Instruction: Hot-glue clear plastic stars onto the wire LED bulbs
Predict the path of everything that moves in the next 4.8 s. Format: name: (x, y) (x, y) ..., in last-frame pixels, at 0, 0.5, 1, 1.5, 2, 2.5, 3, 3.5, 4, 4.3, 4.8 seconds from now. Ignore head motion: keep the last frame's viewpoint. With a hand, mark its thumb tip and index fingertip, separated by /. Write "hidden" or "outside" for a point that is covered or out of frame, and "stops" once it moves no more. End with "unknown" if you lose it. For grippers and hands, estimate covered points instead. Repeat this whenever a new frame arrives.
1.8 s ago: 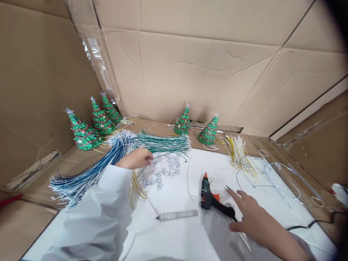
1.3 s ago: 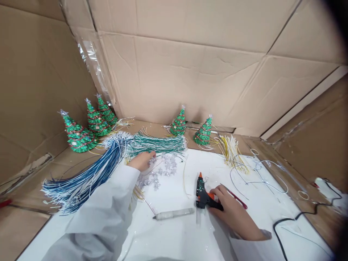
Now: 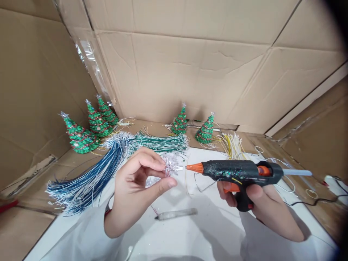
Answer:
black hot glue gun with orange nozzle: (240, 174) (237, 174) (233, 174) (232, 174) (232, 174) (233, 174) (233, 175) (233, 175) (236, 178) (240, 186) (233, 205)
clear plastic star: (171, 167) (173, 171) (173, 173) (172, 174) (172, 174) (173, 174) (173, 174) (173, 174) (172, 173) (172, 172) (168, 169)
left hand: (174, 181)/(165, 172) (177, 184)/(166, 176) (174, 182)/(167, 181) (174, 182)/(166, 183) (174, 182)/(166, 183) (174, 183)/(166, 184) (174, 183)/(166, 184) (174, 183)/(166, 183) (175, 182)/(165, 183) (174, 181)/(164, 182) (171, 175)/(159, 178)
right hand: (253, 188)/(228, 193) (247, 188)/(226, 194) (237, 183)/(227, 199) (236, 183)/(229, 199) (236, 182)/(231, 200) (237, 184)/(234, 201) (238, 185)/(235, 202) (238, 185)/(234, 203) (238, 189)/(224, 200) (235, 201)/(222, 197) (215, 212)/(212, 199)

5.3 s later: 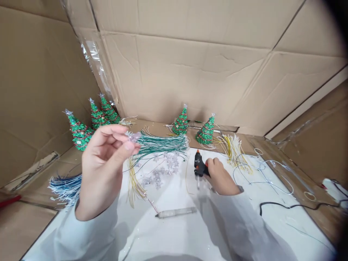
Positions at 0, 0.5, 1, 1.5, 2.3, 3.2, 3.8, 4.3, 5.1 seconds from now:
clear plastic star: (132, 138) (45, 128) outside (143, 153) (167, 171) (170, 179) (172, 180) stops
blue and white LED wire: hidden hidden (131, 147) (162, 202) (187, 183) (188, 185) (189, 182) stops
left hand: (135, 143)/(127, 132) (33, 130)/(65, 128) unknown
right hand: (207, 173)/(206, 169) (187, 173)/(182, 164) (132, 147)/(132, 148) (170, 155)/(169, 156) (193, 167)/(183, 168) (190, 173)/(212, 186) (191, 172)/(214, 191) (192, 175)/(214, 196) (195, 178)/(217, 202)

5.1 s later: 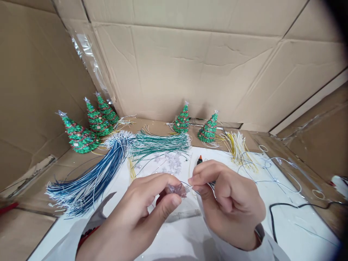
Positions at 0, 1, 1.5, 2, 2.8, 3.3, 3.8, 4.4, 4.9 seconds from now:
black hot glue gun with orange nozzle: (201, 165) (201, 165) (201, 165) (201, 165) (201, 165) (201, 165) (201, 165) (201, 165) (203, 173)
clear plastic star: (177, 190) (173, 180) (171, 176) (173, 184) (173, 188) (138, 158) (129, 133) hidden hidden
blue and white LED wire: (195, 188) (192, 191) (193, 199) (191, 202) (192, 211) (184, 168) (284, 139) (241, 150) hidden
left hand: (180, 197)/(183, 202) (173, 179)/(177, 190) (175, 186)/(179, 174) (177, 193)/(181, 178) (179, 201)/(179, 184) (138, 164)/(145, 158) (123, 138)/(127, 130) unknown
right hand: (201, 185)/(229, 215) (189, 177)/(188, 184) (189, 175)/(191, 188) (186, 182)/(191, 195) (186, 189)/(188, 200) (179, 182)/(181, 188) (280, 134)/(273, 142) (236, 144)/(236, 146) (212, 182)/(210, 172)

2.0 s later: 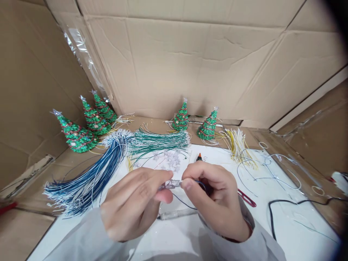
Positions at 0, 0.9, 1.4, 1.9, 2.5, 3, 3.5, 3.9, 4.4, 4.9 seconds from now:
black hot glue gun with orange nozzle: (200, 168) (200, 168) (200, 168) (200, 168) (200, 168) (201, 173) (196, 175) hidden hidden hidden
clear plastic star: (169, 185) (169, 189) (133, 158) (125, 132) hidden hidden hidden hidden hidden hidden
blue and white LED wire: (188, 203) (188, 213) (181, 168) (285, 136) (240, 148) hidden hidden hidden hidden hidden
clear plastic star: hidden hidden hidden hidden hidden hidden (155, 158) (152, 155) (161, 171) (163, 178)
left hand: (173, 195)/(177, 179) (175, 202)/(175, 184) (133, 165)/(140, 158) (118, 138)/(123, 129) unknown
right hand: (182, 182)/(187, 196) (182, 190)/(185, 201) (176, 183)/(178, 188) (280, 131)/(273, 140) (236, 142)/(235, 144) (211, 179)/(209, 170) (211, 178)/(206, 173) (223, 143)/(215, 137) (211, 179)/(218, 187) (206, 181)/(212, 185)

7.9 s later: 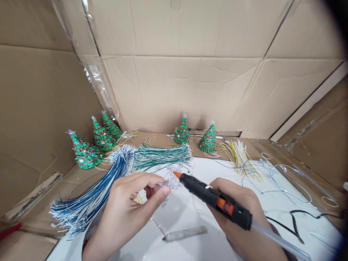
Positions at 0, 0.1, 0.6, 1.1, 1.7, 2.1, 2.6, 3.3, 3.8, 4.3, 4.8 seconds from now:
black hot glue gun with orange nozzle: (213, 199) (207, 188) (197, 178) (198, 176) (197, 180) stops
clear plastic star: (166, 185) (151, 169) (131, 154) (140, 165) (172, 204) (169, 190) (177, 194) (179, 204) (180, 211) (180, 211) (181, 206)
blue and white LED wire: hidden hidden (125, 159) (117, 138) (161, 237) (185, 202) (193, 191) (192, 200) (194, 205) (194, 206) (195, 201)
left hand: (165, 187)/(164, 187) (150, 174)/(149, 171) (137, 157)/(134, 160) (129, 143)/(128, 142) (176, 211)/(180, 204) (171, 194)/(173, 191) (178, 198)/(182, 192) (182, 207)/(183, 208) (178, 218)/(182, 210) (180, 220)/(184, 214) (182, 218)/(186, 209)
right hand: (212, 201)/(215, 208) (211, 193)/(212, 199) (205, 183)/(202, 177) (197, 182)/(197, 171) (184, 187)/(158, 183) (198, 169)/(195, 183) (197, 186)/(195, 193) (194, 197)/(194, 205) (197, 202)/(195, 210) (198, 204)/(198, 215) (195, 196)/(199, 207)

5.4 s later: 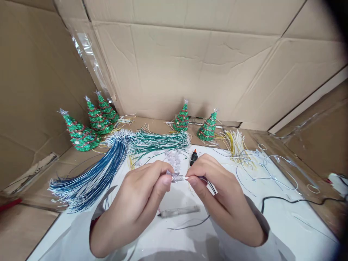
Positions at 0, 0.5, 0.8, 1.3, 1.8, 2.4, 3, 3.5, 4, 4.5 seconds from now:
black hot glue gun with orange nozzle: (194, 160) (194, 160) (194, 160) (194, 160) (194, 160) (198, 165) (197, 162) (233, 147) (216, 135) (205, 145)
clear plastic star: (174, 177) (174, 182) (174, 184) hidden hidden hidden hidden hidden hidden hidden
blue and white LED wire: (207, 187) (205, 188) (203, 191) (205, 158) hidden hidden hidden hidden hidden hidden
clear plastic star: hidden hidden hidden hidden hidden hidden hidden (154, 152) (162, 148) (172, 162)
blue and white LED wire: hidden hidden hidden hidden hidden hidden hidden hidden (154, 141) (172, 158)
left hand: (167, 177)/(171, 183) (169, 184)/(174, 190) (170, 185)/(175, 192) unknown
right hand: (193, 180)/(188, 188) (189, 187)/(187, 194) (191, 188)/(188, 196) (230, 162)/(223, 174) unknown

